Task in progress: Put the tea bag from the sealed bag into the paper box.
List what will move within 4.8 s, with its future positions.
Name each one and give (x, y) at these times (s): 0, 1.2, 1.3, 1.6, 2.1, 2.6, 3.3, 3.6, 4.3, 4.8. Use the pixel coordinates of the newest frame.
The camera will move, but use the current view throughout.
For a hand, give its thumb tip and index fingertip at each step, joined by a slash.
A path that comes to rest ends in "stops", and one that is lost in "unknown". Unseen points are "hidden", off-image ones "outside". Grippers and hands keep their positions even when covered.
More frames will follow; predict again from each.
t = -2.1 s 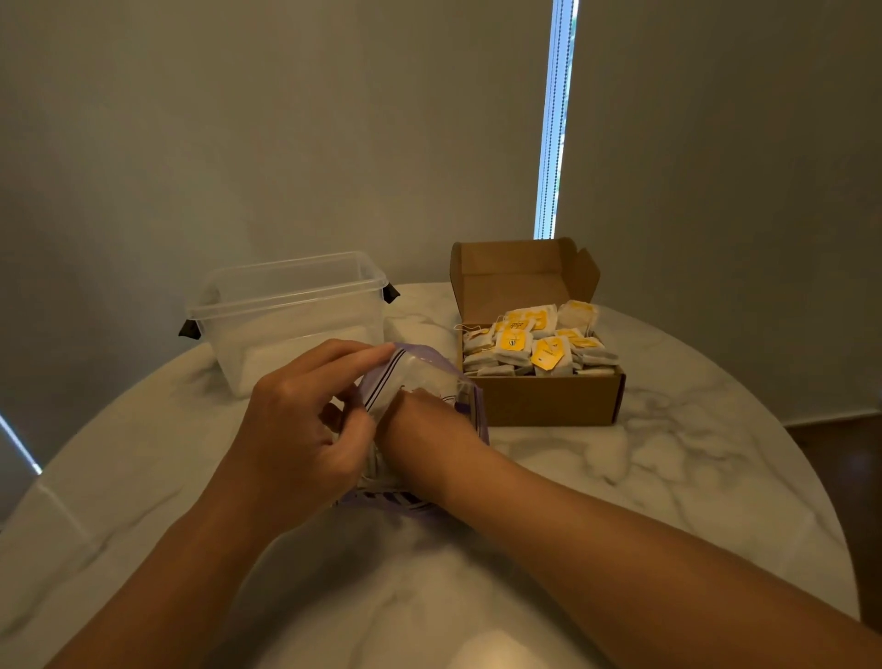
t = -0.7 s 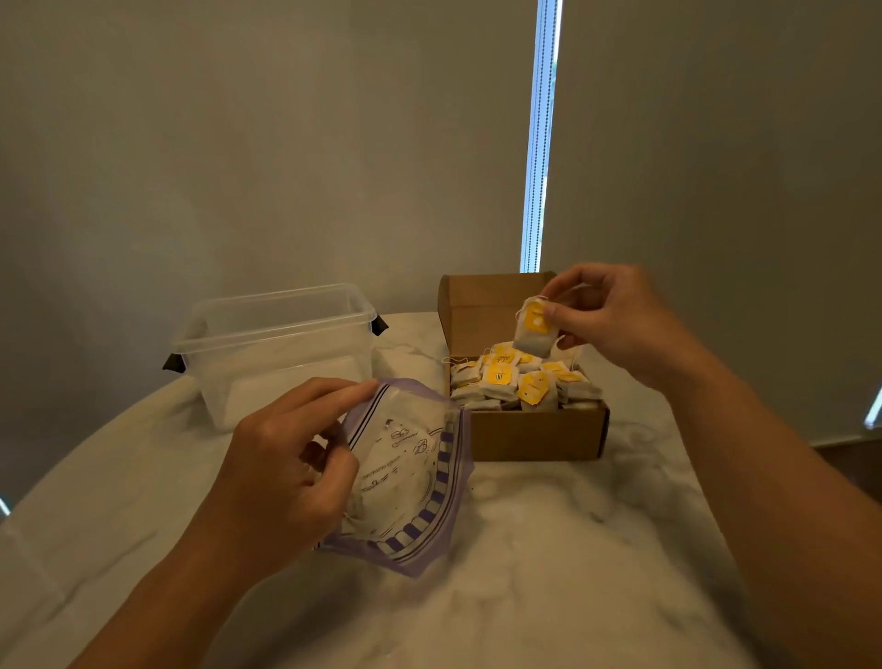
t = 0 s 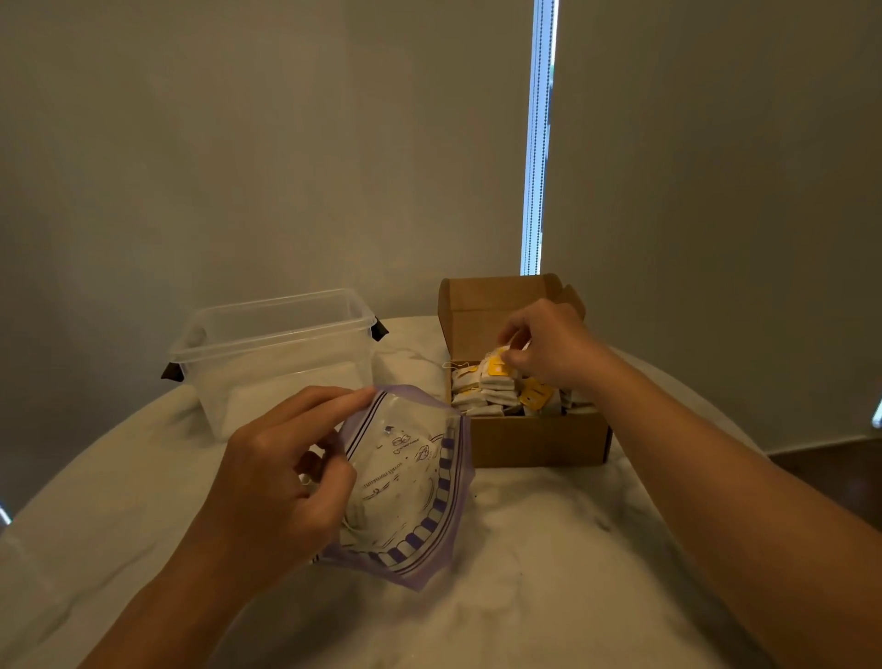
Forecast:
purple-edged clear zip bag: (397, 483) (403, 485) (402, 486) (402, 484) (403, 485) (402, 484) (398, 479) (381, 471) (391, 457) (392, 455)
tea bag with yellow tag: (518, 361) (561, 357) (561, 357) (554, 375) stops
left hand: (350, 443)/(380, 385) (357, 445)/(382, 392) (357, 445)/(382, 391) (359, 446)/(381, 391) (357, 443)/(382, 391) (361, 445)/(383, 392) (350, 440)/(376, 387) (330, 434)/(360, 376) (333, 446)/(372, 388) (333, 449)/(372, 392)
right hand: (504, 353)/(498, 341) (578, 355)/(566, 335) (579, 353)/(569, 332) (579, 358)/(560, 332) (586, 361)/(546, 348) (553, 406)/(540, 402) (527, 376)/(515, 368) (434, 437)/(413, 422) (393, 516)/(366, 474) (354, 486)/(358, 463)

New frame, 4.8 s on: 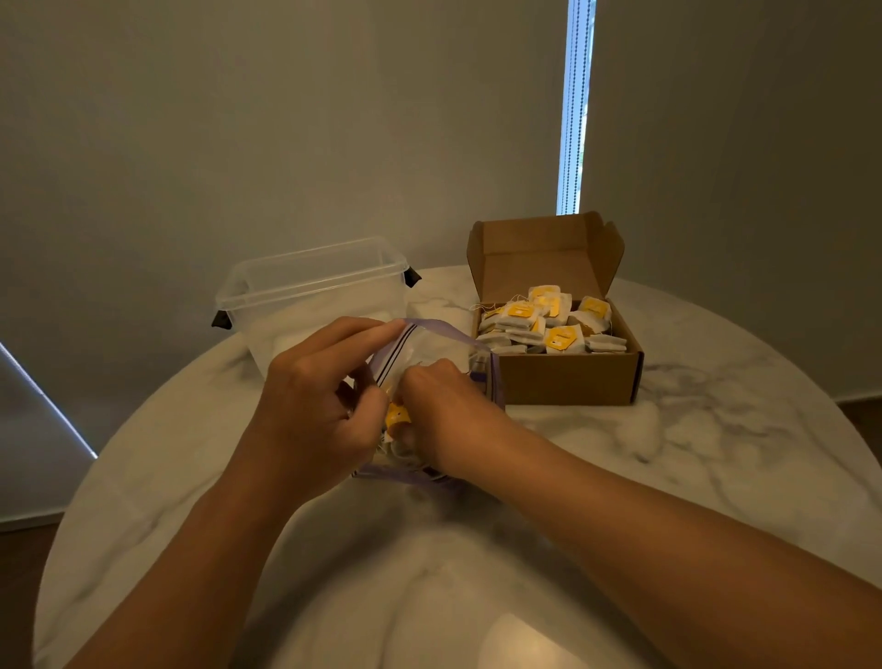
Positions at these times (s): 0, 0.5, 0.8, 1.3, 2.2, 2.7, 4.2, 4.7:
purple-edged clear zip bag: (430, 386) (427, 387) (420, 395) (430, 407) (433, 406) (425, 405) (418, 407) (431, 409)
tea bag with yellow tag: (398, 421) (403, 426) (422, 446) (528, 305) (566, 313) stops
tea bag with yellow tag: hidden hidden hidden hidden hidden hidden (424, 429) (580, 292)
left hand: (374, 380)/(409, 327) (378, 380)/(410, 326) (385, 371)/(408, 322) (387, 373)/(410, 324) (387, 372)/(413, 325) (375, 371)/(401, 322) (380, 375)/(408, 323) (391, 374)/(410, 327)
right hand: (395, 421)/(397, 400) (410, 411)/(394, 409) (415, 426)/(403, 409) (547, 276)/(535, 266) (573, 279)/(568, 273) (561, 312)/(553, 301) (424, 399)/(406, 385) (579, 270)/(572, 255)

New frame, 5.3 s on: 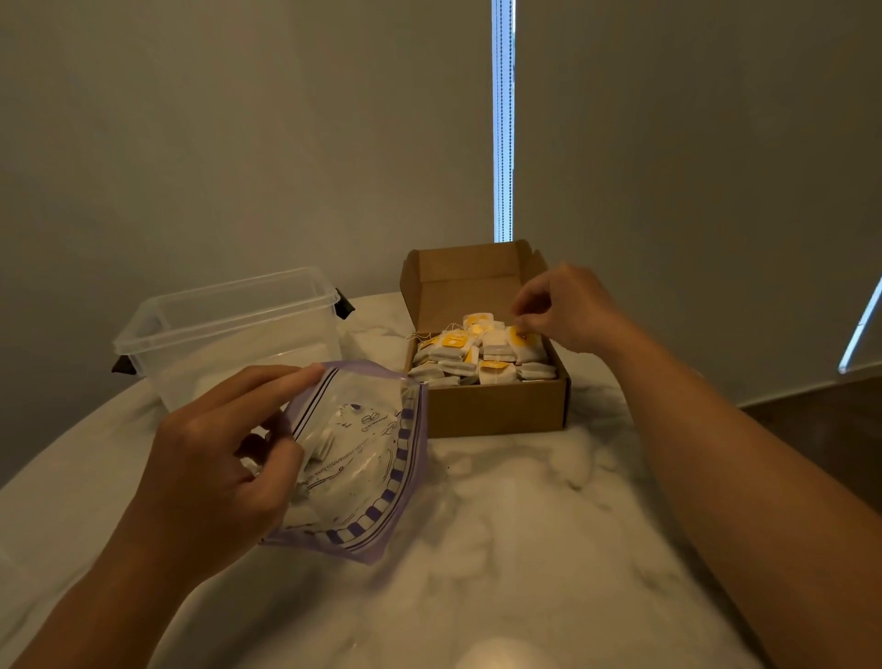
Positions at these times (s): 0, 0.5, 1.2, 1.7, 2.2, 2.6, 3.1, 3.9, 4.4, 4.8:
purple-edged clear zip bag: (351, 458) (352, 459) (327, 450) (348, 440) (366, 454) (357, 456) (352, 474) (358, 469) (352, 483) (334, 480)
tea bag with yellow tag: hidden hidden hidden hidden hidden hidden (402, 451) (496, 354) stops
left hand: (302, 426)/(328, 370) (305, 427)/(333, 370) (275, 428)/(317, 364) (277, 431)/(318, 369) (295, 441)/(338, 380) (311, 441)/(341, 385) (320, 442)/(341, 386) (315, 441)/(336, 385) (294, 458)/(333, 398) (287, 463)/(338, 401)
right hand: (518, 322)/(510, 307) (514, 358)/(501, 349) (309, 483)/(290, 488) (306, 507)/(287, 487) (347, 518)/(332, 515) (334, 498)/(328, 488) (409, 412)/(389, 401) (496, 325)/(490, 308) (479, 336)/(470, 333) (350, 506)/(331, 490)

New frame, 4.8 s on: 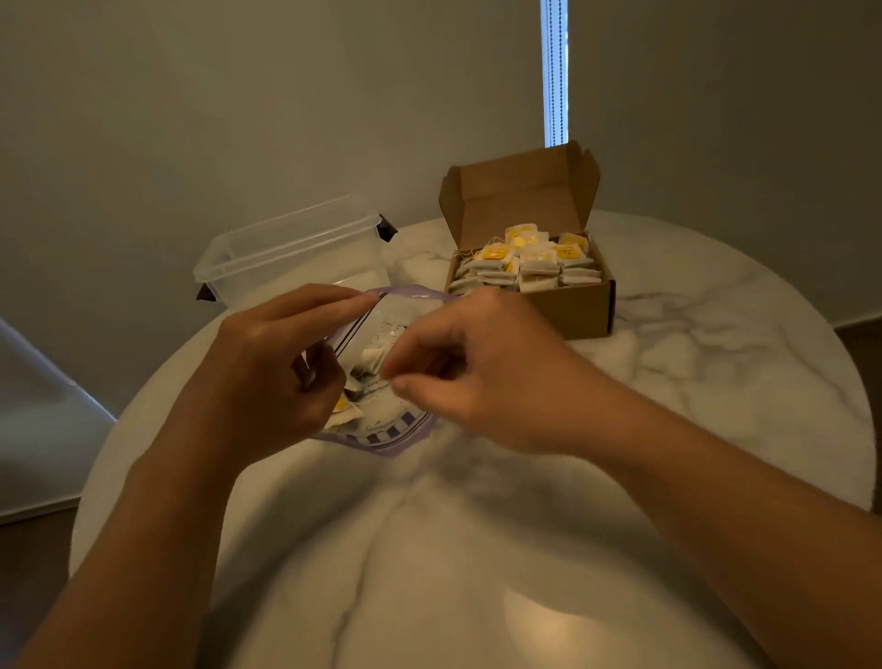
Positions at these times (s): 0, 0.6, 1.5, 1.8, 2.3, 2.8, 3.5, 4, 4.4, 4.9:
purple-edged clear zip bag: (379, 370) (400, 365) (384, 360) (381, 360) (375, 356) (375, 358) (377, 359) (388, 359) (391, 360) (383, 366)
tea bag with yellow tag: hidden hidden (391, 384) (394, 368) (387, 369) (405, 373) (408, 342) (531, 222) (539, 251) (539, 251)
left hand: (338, 355)/(378, 300) (333, 351)/(375, 299) (333, 348)/(367, 288) (333, 347)/(364, 285) (334, 348)/(361, 283) (335, 348)/(360, 285) (328, 346)/(357, 283) (349, 347)/(369, 292) (347, 345)/(366, 291) (332, 346)/(360, 285)
right hand: (390, 384)/(374, 372) (321, 385)/(343, 366) (390, 360)/(385, 343) (396, 340)/(386, 326) (374, 351)/(368, 334) (418, 372)/(381, 335) (414, 320)/(404, 297) (543, 206)/(542, 196) (562, 208)/(548, 197) (481, 254)/(460, 253)

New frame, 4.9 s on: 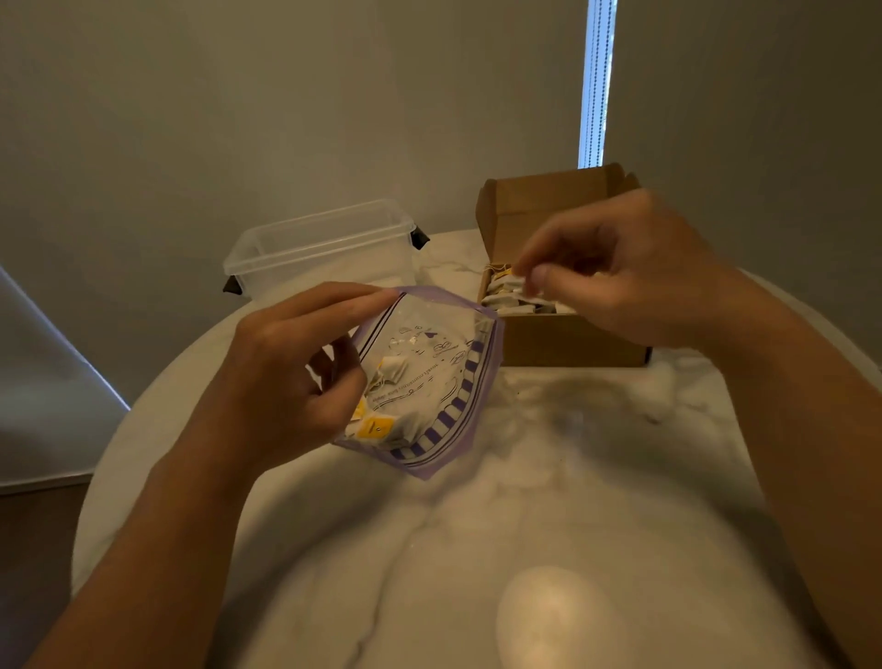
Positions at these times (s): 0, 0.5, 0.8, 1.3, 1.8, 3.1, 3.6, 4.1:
tea bag with yellow tag: (382, 428) (378, 424) (384, 429) (415, 408) (606, 234) (610, 266) stops
right hand: (530, 271)/(508, 269) (366, 419)/(373, 395) (385, 432)/(382, 411) (399, 420)/(385, 400) (580, 248)/(586, 219) (611, 244)/(594, 235) (414, 395)/(396, 381) (371, 410)/(368, 398)

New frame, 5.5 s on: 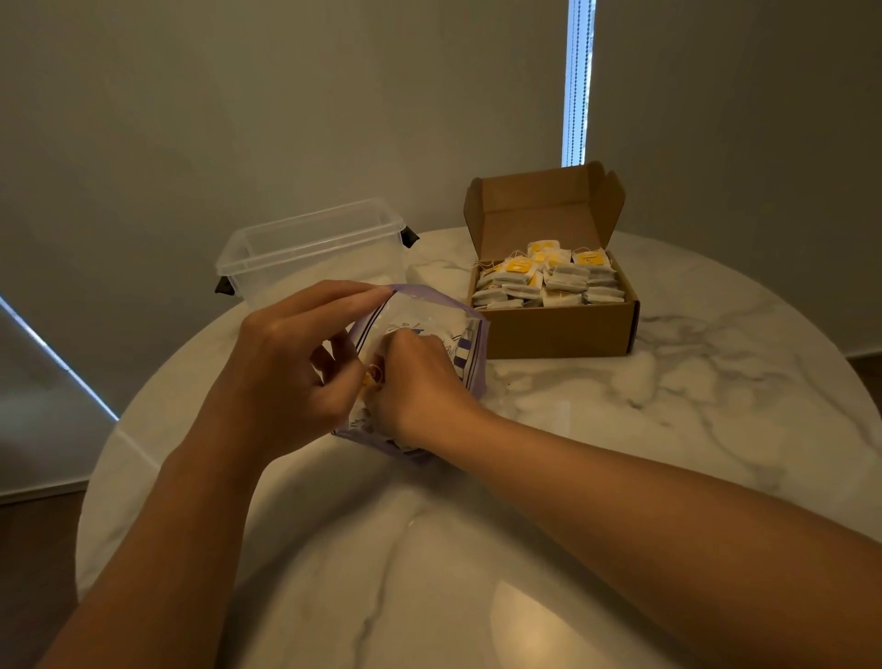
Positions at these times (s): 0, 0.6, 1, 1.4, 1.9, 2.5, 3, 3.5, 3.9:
tea bag with yellow tag: (372, 382) (403, 396) (526, 287) (573, 215) (559, 260) (560, 272) (556, 251) stops
left hand: (353, 347)/(394, 296) (365, 344)/(393, 294) (375, 350)/(394, 294) (380, 348)/(398, 296) (377, 348)/(394, 291) (385, 343)/(398, 295) (389, 354)/(401, 297) (376, 350)/(404, 298) (380, 355)/(402, 299)
right hand: (370, 384)/(372, 376) (408, 373)/(401, 360) (525, 283)/(519, 256) (575, 212)/(574, 188) (559, 252)/(554, 235) (549, 272)/(540, 267) (424, 388)/(406, 368) (425, 411)/(406, 400) (405, 417)/(381, 387)

